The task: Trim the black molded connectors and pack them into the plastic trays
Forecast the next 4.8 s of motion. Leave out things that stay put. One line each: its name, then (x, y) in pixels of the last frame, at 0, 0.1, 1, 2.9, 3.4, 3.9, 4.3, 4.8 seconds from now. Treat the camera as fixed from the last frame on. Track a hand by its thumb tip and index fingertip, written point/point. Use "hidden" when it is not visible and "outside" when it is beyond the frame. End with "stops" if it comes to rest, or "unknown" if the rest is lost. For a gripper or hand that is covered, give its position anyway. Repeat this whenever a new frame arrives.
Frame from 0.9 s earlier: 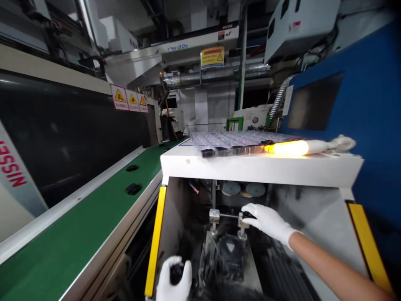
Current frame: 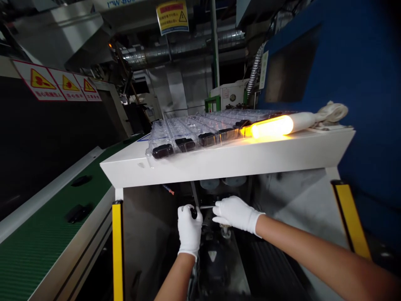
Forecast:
left hand: (194, 207)/(194, 208) (194, 207)/(193, 208) (198, 210)/(194, 210) outside unknown

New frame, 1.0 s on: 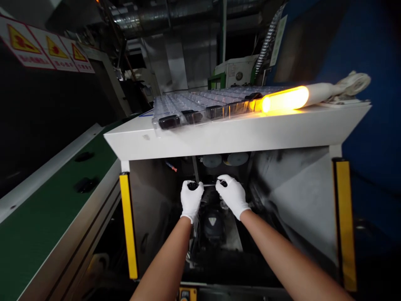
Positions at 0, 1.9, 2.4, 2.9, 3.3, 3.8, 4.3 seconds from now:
black molded connector: (192, 186) (201, 189) hidden hidden hidden hidden hidden
left hand: (199, 185)/(195, 185) outside unknown

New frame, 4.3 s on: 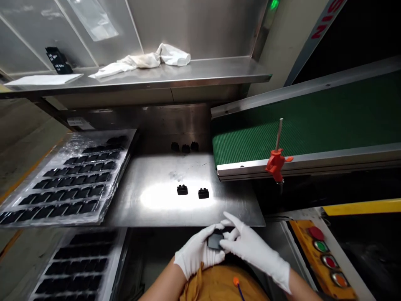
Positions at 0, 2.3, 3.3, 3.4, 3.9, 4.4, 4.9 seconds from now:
black molded connector: (216, 241) (191, 248) hidden hidden (201, 251) (199, 257) (197, 253)
orange air blow gun: (276, 164) (261, 247) (235, 254) (237, 253) (237, 255) (235, 255) (233, 257)
left hand: (217, 225)/(225, 228) (188, 231)/(189, 229) (208, 275)/(211, 250) (208, 275)/(213, 247) (207, 248)/(206, 246) (201, 244)/(203, 246) (198, 241)/(199, 243)
right hand: (226, 243)/(222, 216) (264, 264)/(238, 233) (241, 257)/(244, 257) (243, 256)/(246, 255) (242, 257)/(243, 258) (240, 259)/(243, 258) (234, 261)/(239, 258)

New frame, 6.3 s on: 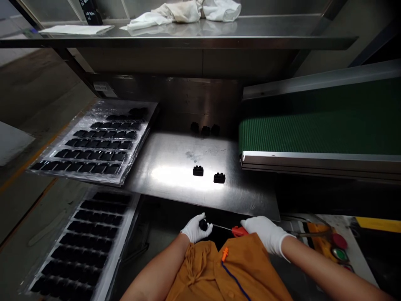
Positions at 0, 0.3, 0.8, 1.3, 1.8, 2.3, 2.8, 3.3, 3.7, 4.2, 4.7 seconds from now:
black molded connector: (204, 224) (204, 228) (202, 223) (208, 222) (209, 223) (211, 217) (205, 209) (221, 206) (234, 200) (232, 210) (236, 205)
orange air blow gun: (240, 232) (237, 233) (241, 232) (244, 228) (256, 195) (316, 147) (309, 161) (313, 157) stops
left hand: (205, 212)/(204, 216) (207, 215)/(206, 216) (206, 216)/(206, 215) (209, 231)/(215, 216) (213, 211)/(216, 208) (191, 189)/(219, 191) (182, 182)/(212, 182) unknown
right hand: (241, 243)/(247, 237) (239, 244)/(244, 241) (243, 237)/(245, 234) (253, 234)/(250, 232) (254, 197)/(248, 179) (296, 150)/(314, 154) (285, 174)/(308, 161) (229, 209)/(221, 200) (237, 198)/(236, 214) unknown

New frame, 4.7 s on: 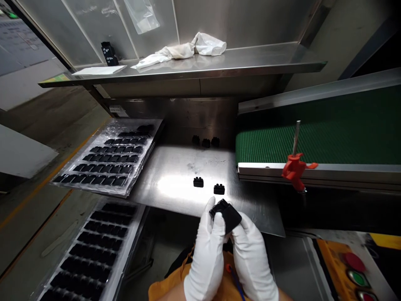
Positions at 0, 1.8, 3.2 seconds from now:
black molded connector: (226, 216) (218, 215) (217, 252)
left hand: (220, 212)/(214, 199) (214, 206)/(209, 189) (233, 260)/(220, 229)

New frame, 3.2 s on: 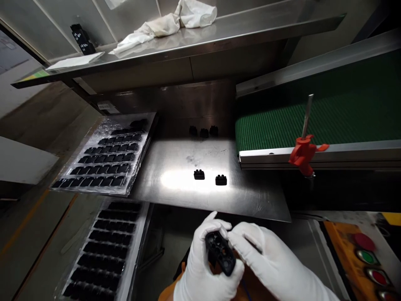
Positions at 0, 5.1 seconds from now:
right hand: (228, 232)/(236, 257) (291, 193)/(284, 195)

